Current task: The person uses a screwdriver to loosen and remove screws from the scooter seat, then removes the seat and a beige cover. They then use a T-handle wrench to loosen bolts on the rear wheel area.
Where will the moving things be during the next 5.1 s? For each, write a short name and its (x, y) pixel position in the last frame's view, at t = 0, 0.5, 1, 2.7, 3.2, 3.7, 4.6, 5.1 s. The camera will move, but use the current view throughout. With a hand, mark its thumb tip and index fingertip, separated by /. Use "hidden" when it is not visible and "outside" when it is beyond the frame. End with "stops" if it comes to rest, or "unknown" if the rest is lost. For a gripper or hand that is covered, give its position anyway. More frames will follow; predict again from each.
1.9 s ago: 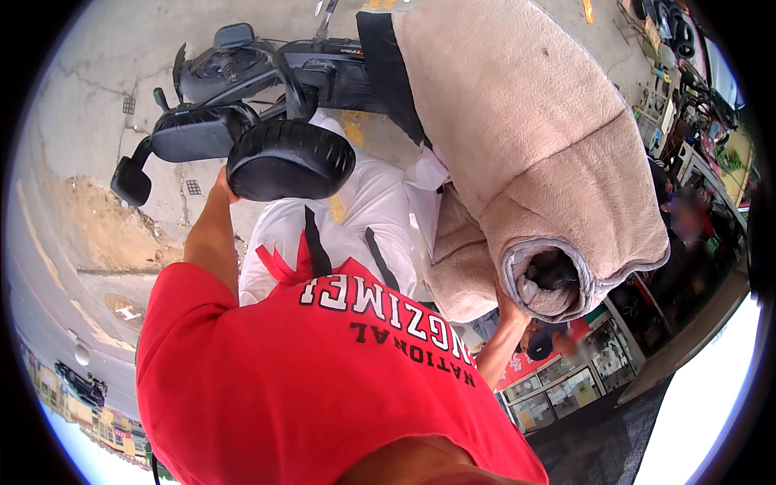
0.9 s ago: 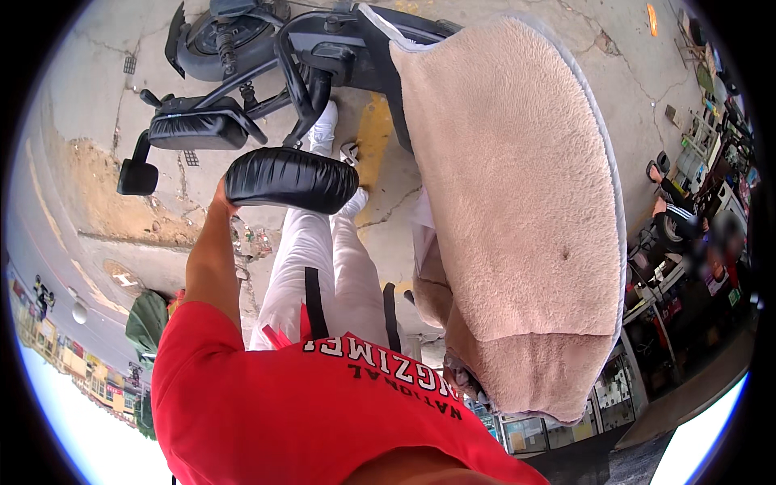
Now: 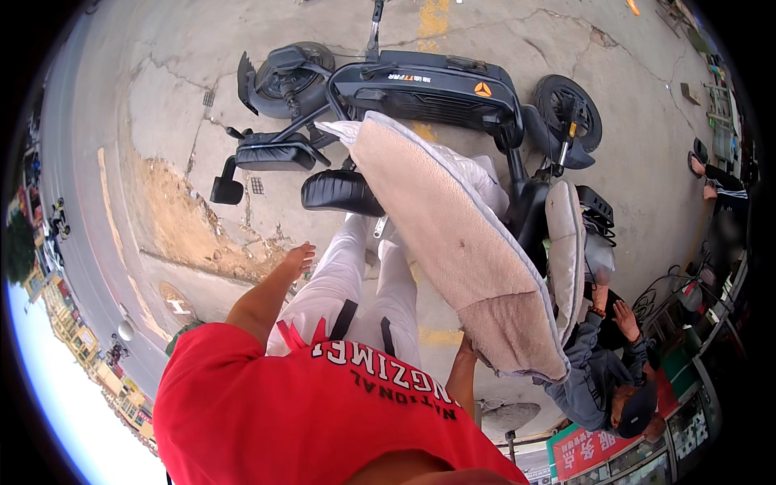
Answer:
black electric scooter with beige cover: (406, 115) (442, 125) (425, 124) (388, 99) stops
left hand: (307, 242)/(314, 247) (271, 248)/(275, 249) (266, 244)/(268, 246) (90, 340)/(98, 330) unknown
right hand: (483, 321)/(479, 320) (477, 321)/(471, 318) (477, 317)/(472, 314) (345, 230)/(351, 234) (234, 168)/(242, 170) (184, 104)/(192, 106) (191, 71)/(192, 74) outside

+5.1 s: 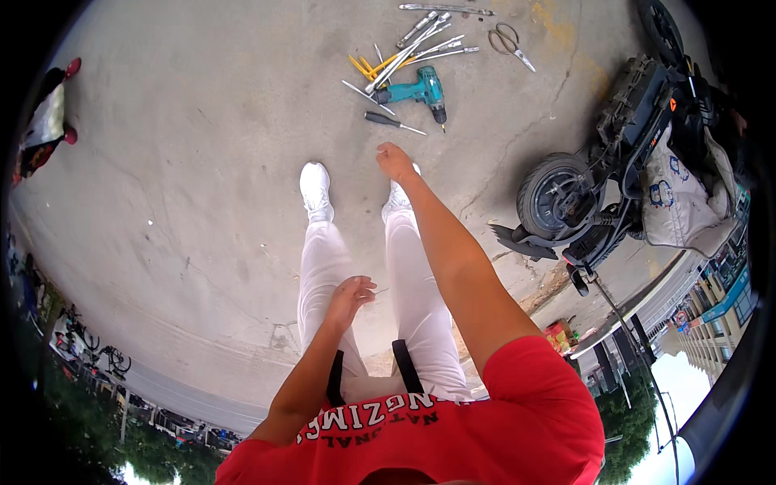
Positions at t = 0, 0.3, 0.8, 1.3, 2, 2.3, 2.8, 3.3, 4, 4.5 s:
black-handled screwdriver: (390, 121) (390, 119) (410, 203) (528, 273) (565, 301) (569, 278) (585, 279) (592, 261) (600, 256) (599, 250)
left hand: (358, 281)/(369, 282) (349, 273)/(362, 276) (341, 272)/(355, 276) (382, 279)/(383, 279) (572, 212)/(567, 213) (572, 212)/(572, 213) (574, 216)/(574, 217) (575, 219)/(574, 219) (576, 229)/(576, 223) (575, 232)/(577, 227)
right hand: (380, 154)/(382, 146) (369, 117)/(382, 110) (402, 204)/(402, 203) (515, 274)/(508, 267) (552, 309)/(546, 305) (559, 290)/(552, 283) (581, 292)/(572, 284) (591, 274)/(583, 267) (602, 267)/(594, 261) (602, 257)/(594, 253)

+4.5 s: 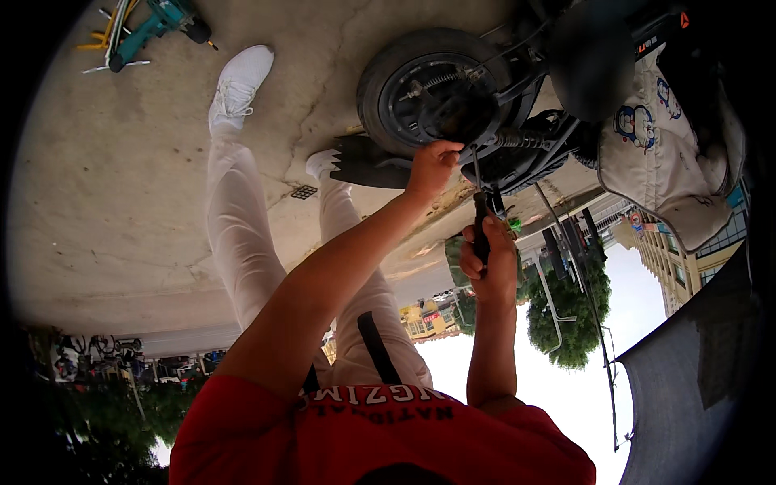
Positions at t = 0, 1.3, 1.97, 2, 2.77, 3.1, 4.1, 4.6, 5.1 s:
black-handled screwdriver: (480, 209) (447, 164) (441, 165) (440, 166) (458, 168) (467, 169) (442, 171) (457, 181) (465, 175)
left hand: (457, 154)/(462, 146) (466, 180)/(459, 177) (479, 184)/(477, 176) (476, 184)/(476, 176) (453, 174)/(470, 167) (503, 171)/(489, 172) (463, 208)/(475, 186) (466, 179)/(469, 197) (476, 184)/(466, 190)
right hand: (487, 220)/(475, 207) (430, 152)/(425, 138) (415, 153)/(401, 142) (417, 153)/(403, 141) (433, 158)/(430, 156) (452, 147)/(453, 152) (422, 132)/(412, 143) (466, 156)/(453, 159) (467, 158)/(455, 158)

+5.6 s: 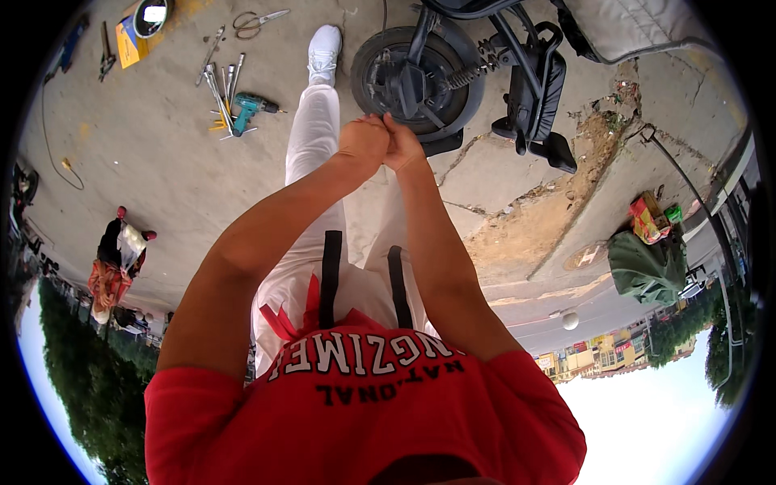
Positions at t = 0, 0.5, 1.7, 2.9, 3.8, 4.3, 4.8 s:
black-handled screwdriver: (382, 121) (378, 129) (379, 134) (382, 129) (382, 130) (381, 132) (388, 138)
left hand: (384, 137)/(371, 130) (385, 142)/(370, 143) (378, 136)/(377, 153) (388, 148)/(373, 142) (374, 155)/(360, 144) (382, 151)/(366, 145) (392, 136)/(400, 158)

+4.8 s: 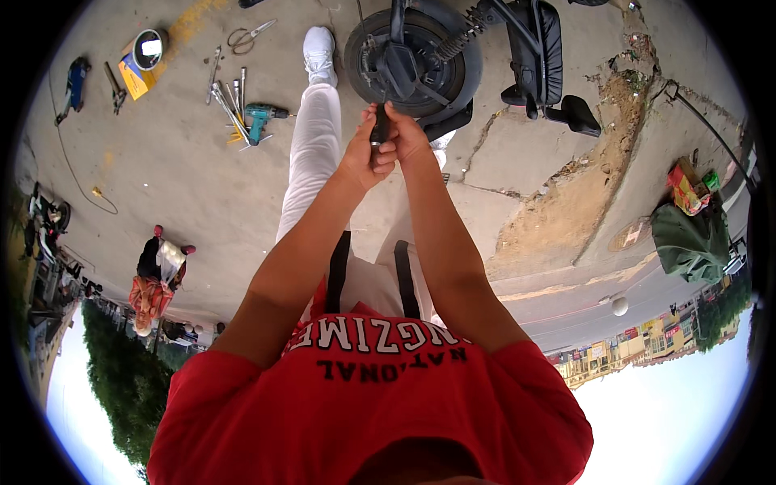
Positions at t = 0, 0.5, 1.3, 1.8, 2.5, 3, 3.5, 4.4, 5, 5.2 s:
black-handled screwdriver: (381, 120) (364, 112) (372, 113) (360, 109) (362, 113) (364, 117) (361, 111) (361, 113) (370, 128) (368, 126)
left hand: (381, 117)/(395, 138) (371, 113)/(373, 127) (378, 122)/(375, 133) (366, 108)/(377, 127) (358, 103)/(366, 125) (369, 128)/(353, 131) (370, 128)/(347, 120) (353, 103)/(368, 127) (392, 70)/(373, 69) (394, 70)/(372, 62)
right hand: (388, 104)/(375, 108) (376, 100)/(366, 104) (379, 101)/(368, 104) (374, 99)/(363, 102) (373, 98)/(360, 100) (373, 102)/(361, 106) (371, 96)/(359, 100) (376, 101)/(365, 103) (377, 107)/(367, 113) (380, 113)/(368, 113)

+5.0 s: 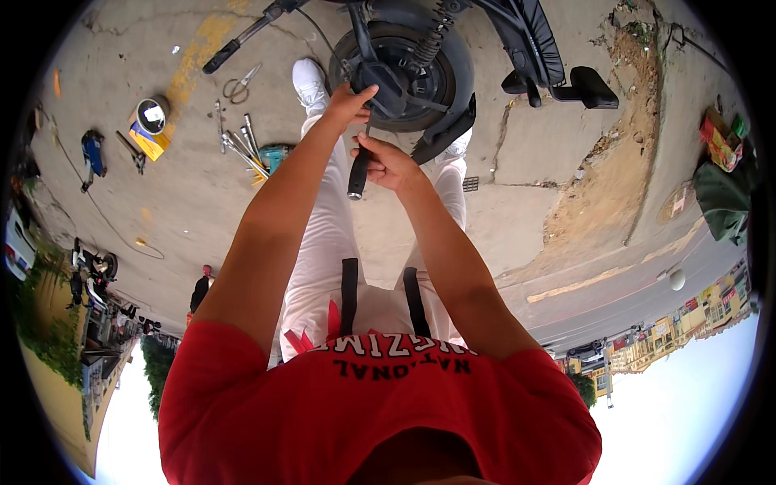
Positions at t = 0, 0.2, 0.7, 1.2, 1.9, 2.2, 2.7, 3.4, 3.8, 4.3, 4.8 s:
left hand: (374, 90)/(358, 93) (379, 88)/(357, 85) (376, 88)/(357, 86) (377, 88)/(358, 86) (378, 93)/(362, 90) (379, 93)/(363, 89) (380, 93)/(364, 90) (379, 118)/(369, 122) (378, 115)/(377, 122) stops

